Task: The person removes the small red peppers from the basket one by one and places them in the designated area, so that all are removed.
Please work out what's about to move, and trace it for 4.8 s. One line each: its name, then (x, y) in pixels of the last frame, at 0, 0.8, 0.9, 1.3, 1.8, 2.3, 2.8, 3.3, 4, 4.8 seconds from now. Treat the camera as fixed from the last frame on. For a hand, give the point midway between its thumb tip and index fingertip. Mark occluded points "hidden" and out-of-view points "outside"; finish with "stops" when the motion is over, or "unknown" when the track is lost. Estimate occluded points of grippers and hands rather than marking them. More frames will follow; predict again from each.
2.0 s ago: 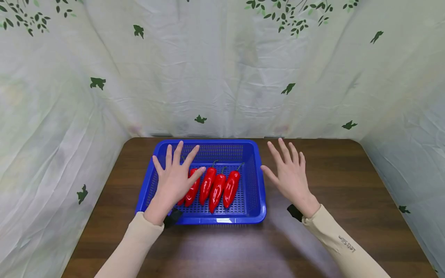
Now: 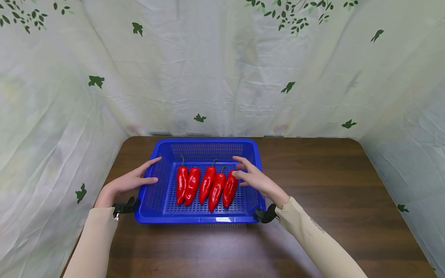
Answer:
red pepper: (230, 188) (230, 188) (230, 188) (226, 185) (226, 186) (225, 186) (222, 185) (222, 181) (232, 172) (259, 169)
right hand: (226, 165) (221, 172) (219, 172) (216, 171) (214, 173) (212, 174) (211, 174) (211, 169) (220, 160) (249, 156)

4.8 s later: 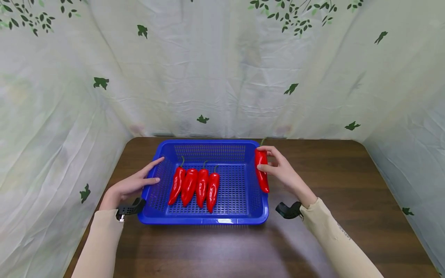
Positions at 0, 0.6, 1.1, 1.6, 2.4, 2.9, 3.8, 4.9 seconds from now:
red pepper: (262, 171) (281, 171) (285, 176) (284, 177) (288, 178) (287, 180) (285, 179) (275, 179)
right hand: (251, 157) (273, 158) (278, 163) (277, 163) (281, 166) (280, 168) (277, 167) (275, 169)

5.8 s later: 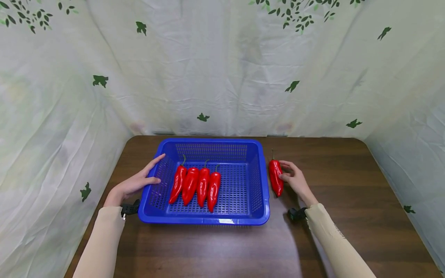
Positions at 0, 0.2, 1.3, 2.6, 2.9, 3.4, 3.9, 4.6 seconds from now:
right hand: (273, 168) (275, 168) (280, 160) (232, 156) (222, 159) (215, 164) (211, 170) (204, 177)

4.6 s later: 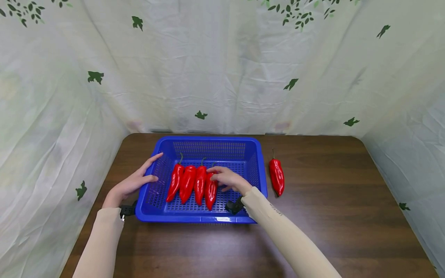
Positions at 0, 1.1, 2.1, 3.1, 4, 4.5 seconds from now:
red pepper: (211, 190) (212, 180) (227, 171) (256, 170) (279, 170) (287, 172)
right hand: (202, 176) (202, 168) (218, 156) (248, 156) (272, 154) (280, 157)

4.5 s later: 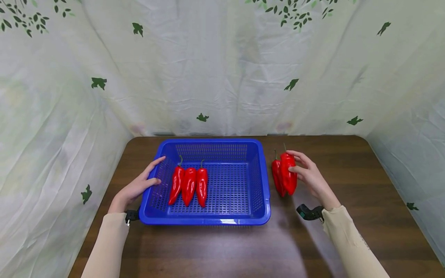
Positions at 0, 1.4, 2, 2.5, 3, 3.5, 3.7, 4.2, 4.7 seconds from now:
right hand: (282, 158) (288, 164) (286, 165) (287, 165) (290, 158) (279, 153) (273, 153) (251, 158) (233, 161)

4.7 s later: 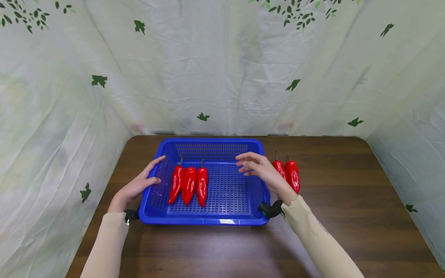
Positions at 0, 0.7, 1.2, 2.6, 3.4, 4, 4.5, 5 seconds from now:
red pepper: (202, 186) (202, 186) (202, 186) (202, 187) (202, 187) (203, 183) (209, 177) (216, 173)
right hand: (234, 161) (217, 163) (209, 163) (195, 173) (193, 176) (194, 171) (200, 164) (207, 160)

